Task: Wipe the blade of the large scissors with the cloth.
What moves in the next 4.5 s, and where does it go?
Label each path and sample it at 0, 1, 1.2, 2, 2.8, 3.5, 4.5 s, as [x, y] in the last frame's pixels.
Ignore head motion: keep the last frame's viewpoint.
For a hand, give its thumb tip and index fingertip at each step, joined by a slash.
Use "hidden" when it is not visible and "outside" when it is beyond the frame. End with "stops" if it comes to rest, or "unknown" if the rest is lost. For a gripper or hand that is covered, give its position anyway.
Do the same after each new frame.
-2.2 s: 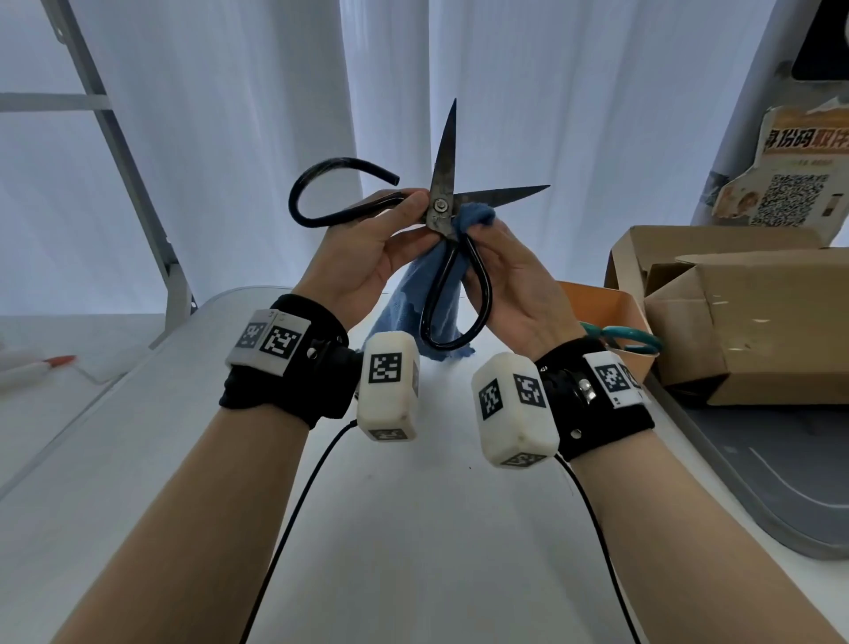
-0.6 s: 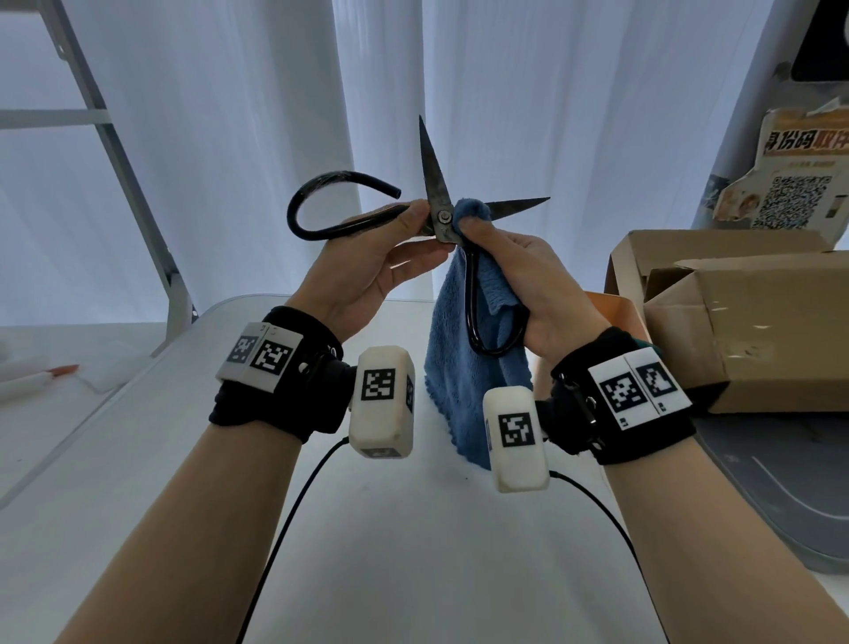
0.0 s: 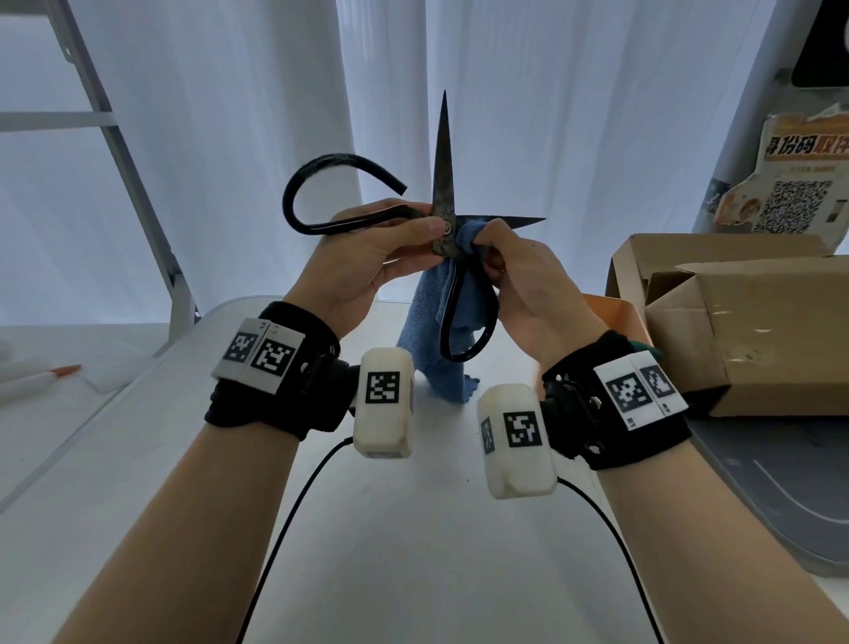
large black-handled scissors: [443, 228] [440, 227] [436, 225] [425, 225] [422, 225] [417, 231] [414, 221]
left hand: [435, 230]/[436, 220] [429, 227]/[433, 216] [426, 225]/[427, 214] [412, 222]/[415, 213] [411, 223]/[413, 214] [418, 213]/[451, 245] [410, 206]/[426, 219]
right hand: [471, 237]/[466, 248] [462, 231]/[450, 245] [463, 233]/[453, 238] [467, 231]/[458, 235] [477, 225]/[469, 234] [477, 223]/[465, 224] [460, 230]/[454, 228]

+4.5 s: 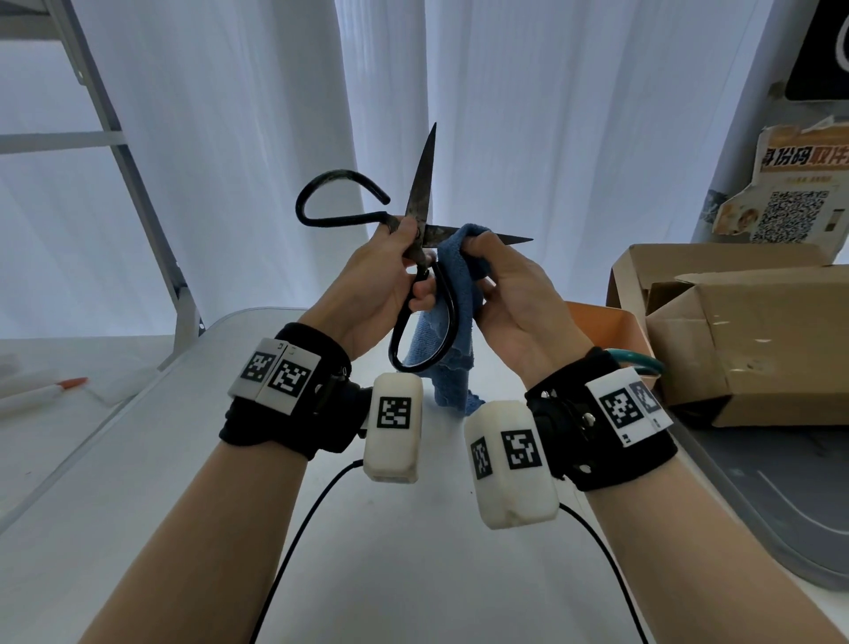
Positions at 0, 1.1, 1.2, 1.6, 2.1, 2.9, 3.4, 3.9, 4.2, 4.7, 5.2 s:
large black-handled scissors: [415, 235] [364, 225] [364, 226] [382, 258] [353, 230] [394, 262] [406, 268] stops
blue cloth: [450, 319] [484, 351] [483, 358] [484, 367] [442, 350] [424, 345] [435, 357] stops
left hand: [411, 221]/[428, 233] [361, 206]/[367, 228] [363, 208]/[367, 232] [388, 243]/[389, 266] [357, 215]/[356, 233] [401, 250]/[402, 264] [416, 255]/[415, 270] [418, 259]/[418, 275] [422, 254]/[421, 270] [417, 261]/[420, 271] [417, 260]/[422, 272]
right hand: [461, 244]/[455, 243] [481, 246]/[483, 269] [472, 266]/[495, 287] [468, 275]/[490, 299] [454, 260]/[446, 281] [445, 264]/[423, 263] [427, 290]/[419, 282] [427, 299]/[420, 288] [421, 287]/[422, 287] [429, 291]/[422, 284] [434, 290]/[425, 288]

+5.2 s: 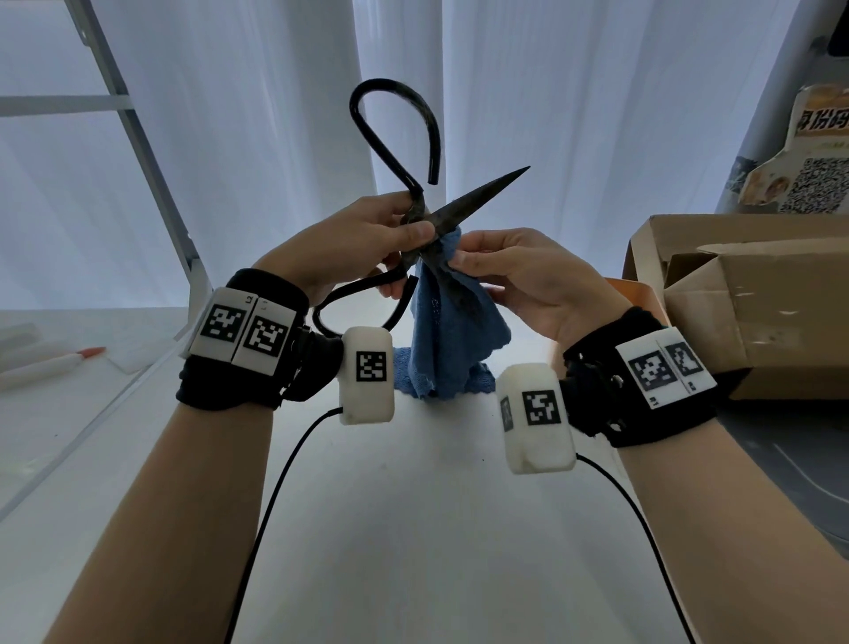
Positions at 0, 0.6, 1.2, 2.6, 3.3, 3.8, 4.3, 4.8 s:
right hand: [448, 258]/[439, 255] [456, 265]/[431, 254] [467, 241]/[460, 236] [438, 243]/[442, 248] [446, 254]/[450, 250] [447, 255]/[446, 248] [445, 254]/[458, 246] [448, 252]/[451, 225]

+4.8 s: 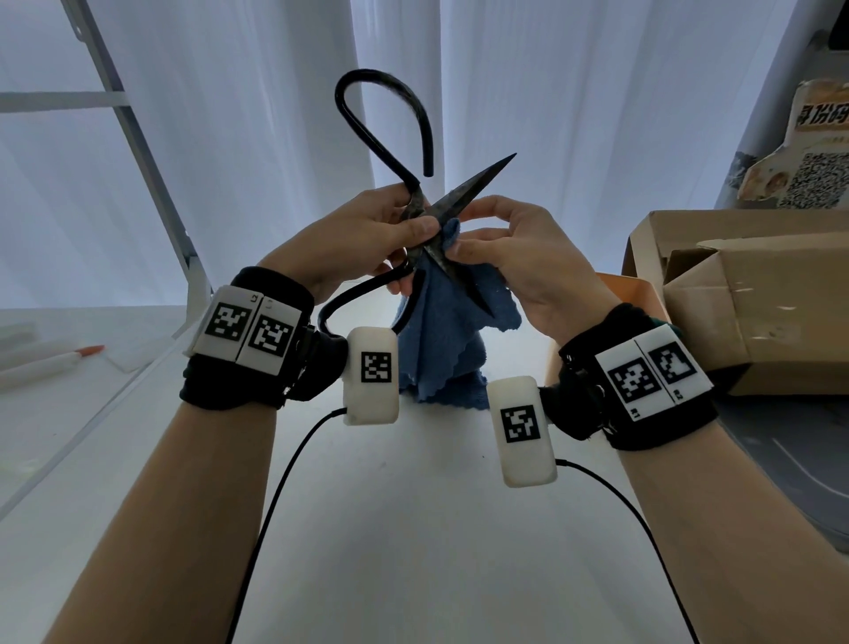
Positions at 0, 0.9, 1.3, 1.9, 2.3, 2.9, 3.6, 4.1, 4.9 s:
large black-handled scissors: [423, 227] [418, 223] [410, 214] [395, 206] [405, 205] [423, 215] [420, 216] [402, 205] [385, 200]
left hand: [435, 221]/[438, 230] [427, 216]/[433, 227] [420, 204]/[424, 219] [405, 197]/[407, 214] [413, 199]/[414, 216] [432, 210]/[434, 225] [429, 210]/[430, 225] [409, 196]/[409, 216] [391, 190]/[395, 210]
right hand: [447, 249]/[450, 221] [444, 258]/[445, 229] [453, 223]/[440, 237] [452, 244]/[444, 228] [445, 247]/[437, 238] [438, 244]/[455, 222] [447, 253]/[450, 224] [438, 247]/[458, 239] [443, 254]/[445, 235]

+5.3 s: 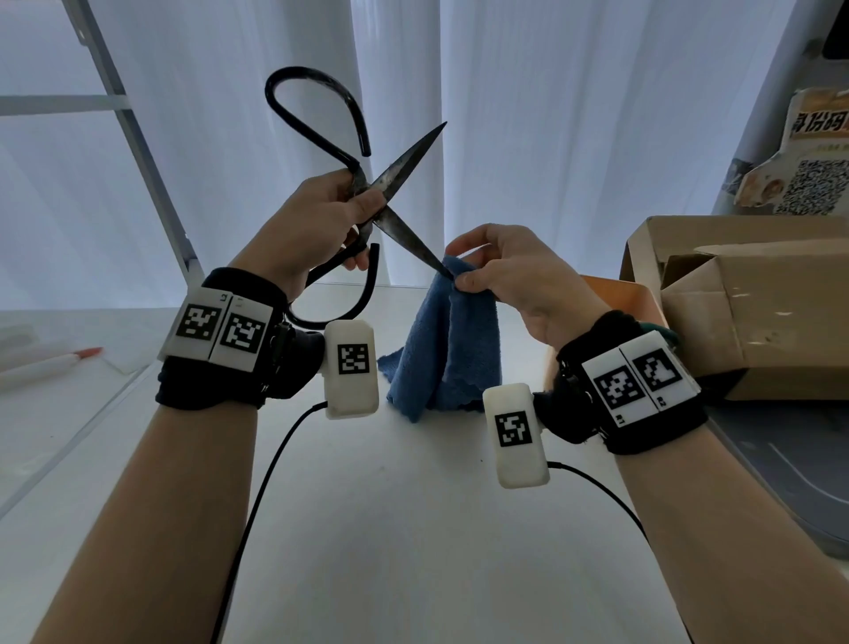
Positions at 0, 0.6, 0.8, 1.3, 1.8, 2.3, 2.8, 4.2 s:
large black-handled scissors: [373, 203] [370, 225] [343, 259] [372, 286] [380, 280] [420, 269] [442, 260] [438, 243]
blue cloth: [448, 343] [424, 355] [424, 355] [424, 355] [411, 359] [413, 324] [432, 323] [444, 343]
left hand: [378, 191]/[380, 210] [386, 207]/[391, 225] [365, 240]/[360, 262] [378, 274]/[381, 292] [390, 270]/[389, 290] [440, 256]/[429, 276] [454, 244]/[453, 266] [447, 228]/[452, 246]
right hand: [456, 282]/[445, 252] [502, 181]/[520, 177] [571, 215]/[575, 220] [456, 350]/[452, 340] [459, 299]/[468, 315] [441, 283]/[453, 273] [450, 284]/[457, 268] [461, 294]/[466, 275]

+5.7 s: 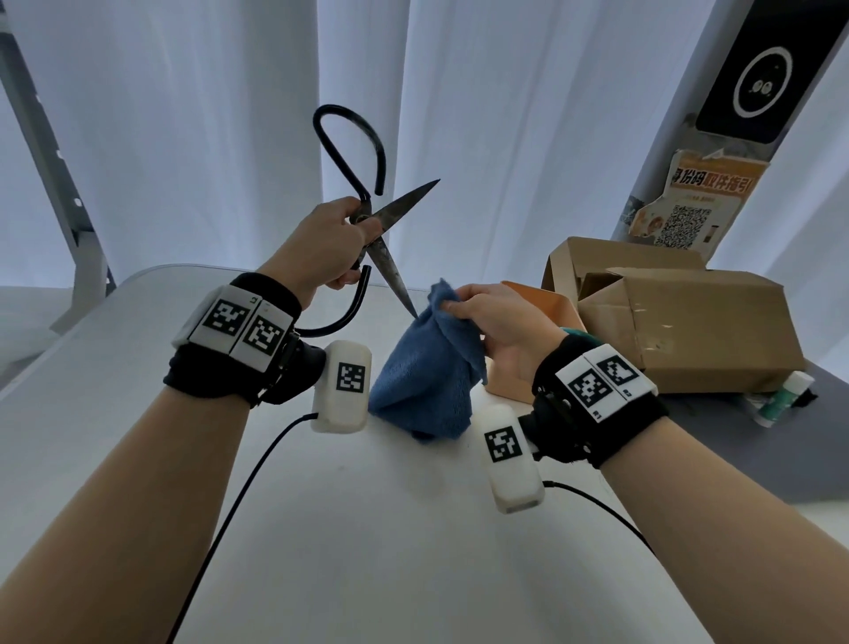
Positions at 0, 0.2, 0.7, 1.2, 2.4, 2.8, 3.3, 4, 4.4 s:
large black-handled scissors: [370, 231] [375, 236] [400, 246] [372, 233] [400, 240] [405, 253] [382, 243] [371, 243] [381, 244]
blue cloth: [432, 369] [421, 341] [424, 354] [424, 369] [415, 347] [419, 351] [417, 360] [416, 310] [398, 317]
left hand: [375, 217]/[378, 229] [388, 221]/[390, 235] [409, 237]/[409, 249] [378, 220]/[383, 231] [406, 233]/[408, 246] [411, 246]/[411, 259] [387, 234]/[392, 244] [378, 235]/[380, 247] [386, 241]/[393, 254]
right hand: [439, 300]/[436, 300] [435, 261]/[428, 261] [409, 288]/[407, 287] [412, 307]/[413, 310] [401, 268]/[408, 272] [405, 284]/[415, 286] [400, 303]/[411, 297] [445, 237]/[428, 242] [402, 248]/[405, 242]

